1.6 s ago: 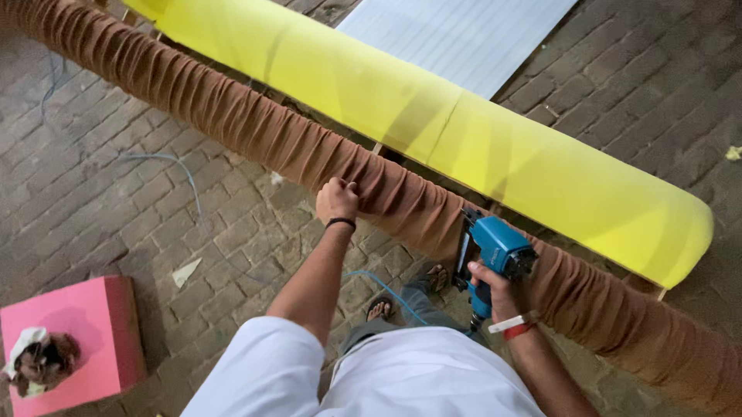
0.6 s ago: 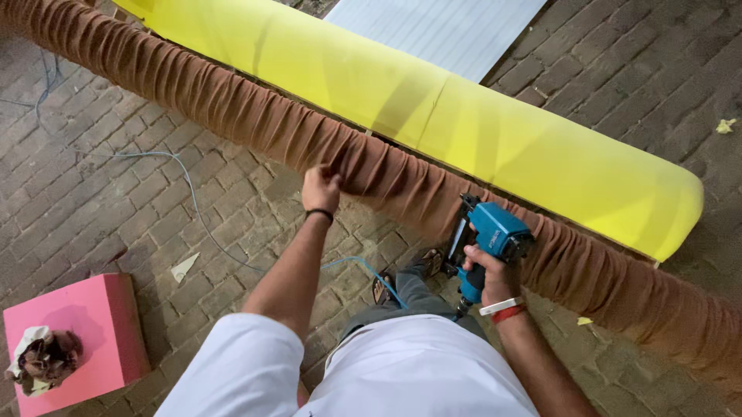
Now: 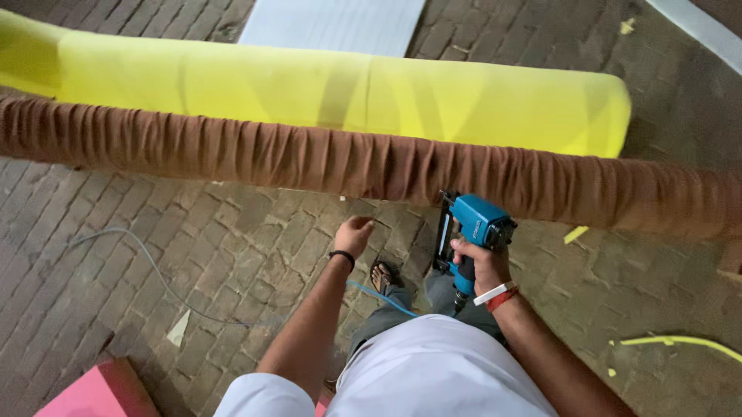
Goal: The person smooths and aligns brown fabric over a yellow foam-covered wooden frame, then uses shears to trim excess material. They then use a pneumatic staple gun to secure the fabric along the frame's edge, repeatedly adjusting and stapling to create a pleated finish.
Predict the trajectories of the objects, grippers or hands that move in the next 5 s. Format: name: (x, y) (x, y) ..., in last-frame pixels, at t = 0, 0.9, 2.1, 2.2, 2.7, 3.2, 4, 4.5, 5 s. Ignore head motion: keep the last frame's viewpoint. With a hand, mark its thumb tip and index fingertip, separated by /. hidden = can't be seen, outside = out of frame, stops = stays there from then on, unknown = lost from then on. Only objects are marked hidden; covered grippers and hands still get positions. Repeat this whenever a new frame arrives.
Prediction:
blue pneumatic staple gun: (472, 234) (638, 240) (710, 235) stops
left hand: (377, 217)/(375, 214) (470, 237)/(463, 233) (445, 190)/(450, 185) (455, 199)/(466, 192) (478, 206)/(483, 211) (457, 175)/(466, 176) (505, 212)/(518, 215) (511, 210)/(515, 215) (530, 213)/(553, 213)
right hand: (455, 242)/(456, 223) (614, 226)/(609, 214) (495, 239)/(508, 242) (464, 235)/(486, 240) (478, 220)/(482, 226) (468, 234)/(477, 237) (508, 225)/(532, 228) (513, 220)/(516, 223) (531, 232)/(567, 238)

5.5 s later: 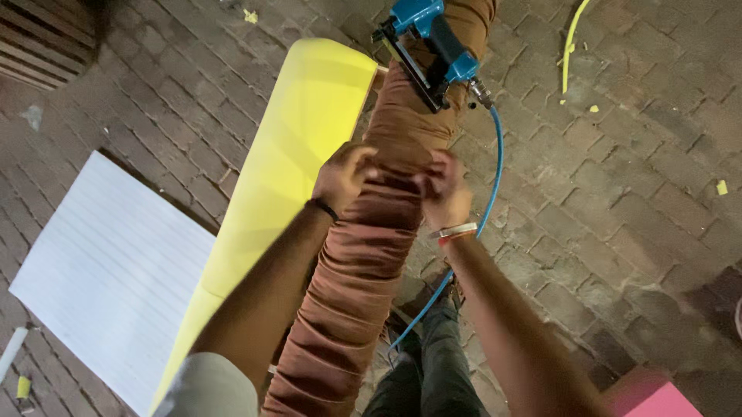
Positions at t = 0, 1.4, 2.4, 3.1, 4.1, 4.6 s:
left hand: (376, 164)/(376, 151) (367, 180)/(363, 169) (347, 238)/(353, 234) (343, 275)/(340, 275) (325, 315)/(321, 298) (330, 303)/(332, 301)
right hand: (409, 174)/(426, 143) (398, 207)/(421, 181) (384, 258)/(386, 245) (373, 290)/(381, 280) (366, 327)/(380, 311) (372, 315)/(366, 313)

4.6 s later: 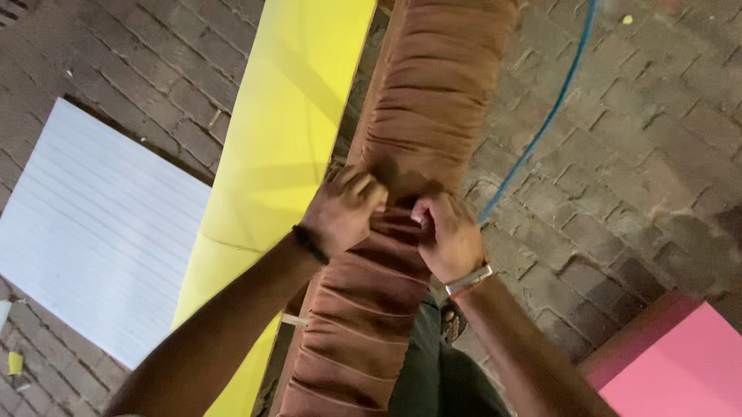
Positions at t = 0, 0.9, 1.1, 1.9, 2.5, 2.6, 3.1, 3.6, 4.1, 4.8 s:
left hand: (371, 206)/(373, 203) (363, 265)/(358, 243) (361, 251)/(361, 250) (359, 217)/(366, 221) (379, 192)/(382, 178) (377, 181)/(383, 179) (373, 177)/(373, 168) (366, 167)/(377, 160) (359, 241)/(338, 207) (372, 245)/(329, 209)
right hand: (426, 214)/(422, 208) (397, 280)/(418, 248) (397, 260)/(402, 240) (410, 232)/(413, 222) (430, 215)/(430, 179) (431, 206)/(425, 184) (432, 188)/(458, 155) (431, 180)/(438, 162) (402, 142)/(407, 84) (384, 165)/(379, 115)

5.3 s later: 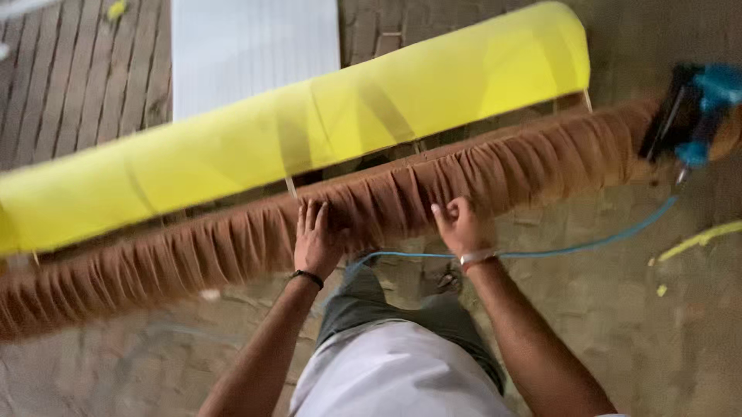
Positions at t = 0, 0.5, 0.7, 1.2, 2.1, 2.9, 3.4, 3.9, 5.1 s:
blue pneumatic staple gun: (693, 114) (693, 114) (693, 114) (693, 114) (693, 114) (721, 95) (586, 132) (454, 173) (177, 149)
blue air hose: (556, 251) (556, 251) (556, 251) (556, 251) (556, 251) (556, 251) (556, 251) (339, 309) (97, 291)
left hand: (346, 229)/(322, 201) (367, 231)/(347, 209) (380, 202)/(378, 188) (439, 186)/(447, 178) (417, 200)/(392, 171) (493, 209)/(441, 179) (443, 233)/(432, 230) (322, 291)/(328, 308) (90, 278)/(111, 294)
right hand: (426, 207)/(448, 207) (420, 188)/(437, 194) (424, 186)/(437, 191) (461, 188)/(467, 187) (478, 175)/(476, 153) (661, 101)/(677, 95) (539, 126)/(534, 128) (459, 141)/(448, 142) (278, 134)/(270, 138)

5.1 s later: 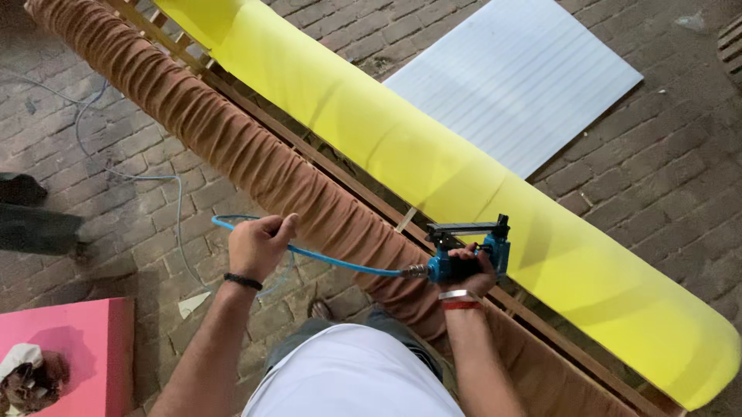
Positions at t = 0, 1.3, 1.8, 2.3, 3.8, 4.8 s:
blue pneumatic staple gun: (470, 251) (353, 274) (258, 244) (165, 164) (146, 78) (148, 146)
blue air hose: (307, 253) (215, 206) (95, 224) (26, 166) (120, 71) (100, 48)
left hand: (293, 216)/(287, 232) (232, 171)/(231, 183) (108, 182)/(118, 199) (39, 140)/(54, 159) (145, 66)/(133, 77) (143, 38)/(145, 53)
right hand: (485, 245)/(474, 237) (404, 288)/(401, 281) (333, 244)/(331, 244) (257, 184)/(259, 187) (223, 134)/(221, 135) (219, 193)/(216, 195)

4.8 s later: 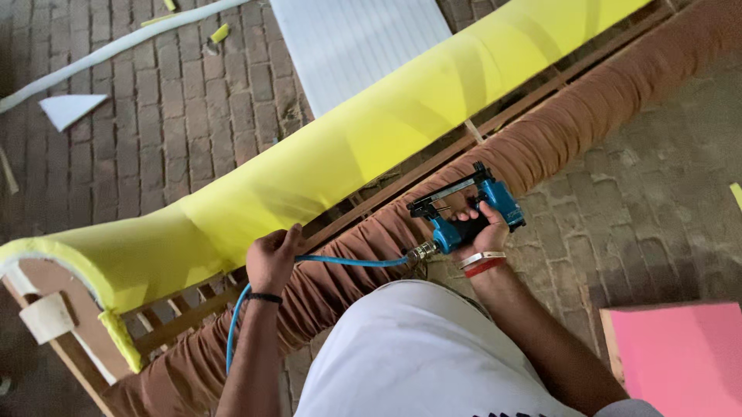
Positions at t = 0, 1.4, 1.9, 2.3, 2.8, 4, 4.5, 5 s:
blue pneumatic staple gun: (467, 213) (446, 198) (437, 197) (419, 193) (384, 201) (291, 237) (203, 323) outside
blue air hose: (315, 258) (297, 268) (290, 275) (274, 281) (249, 314) outside outside outside
left hand: (297, 226)/(298, 243) (274, 238)/(281, 254) (266, 246)/(275, 263) (245, 255)/(259, 269) (214, 292)/(228, 300) outside outside outside
right hand: (483, 201)/(479, 208) (457, 188)/(457, 200) (447, 188)/(447, 195) (428, 183)/(430, 192) (391, 191)/(394, 198) (290, 219)/(298, 226) (197, 312)/(209, 314) outside

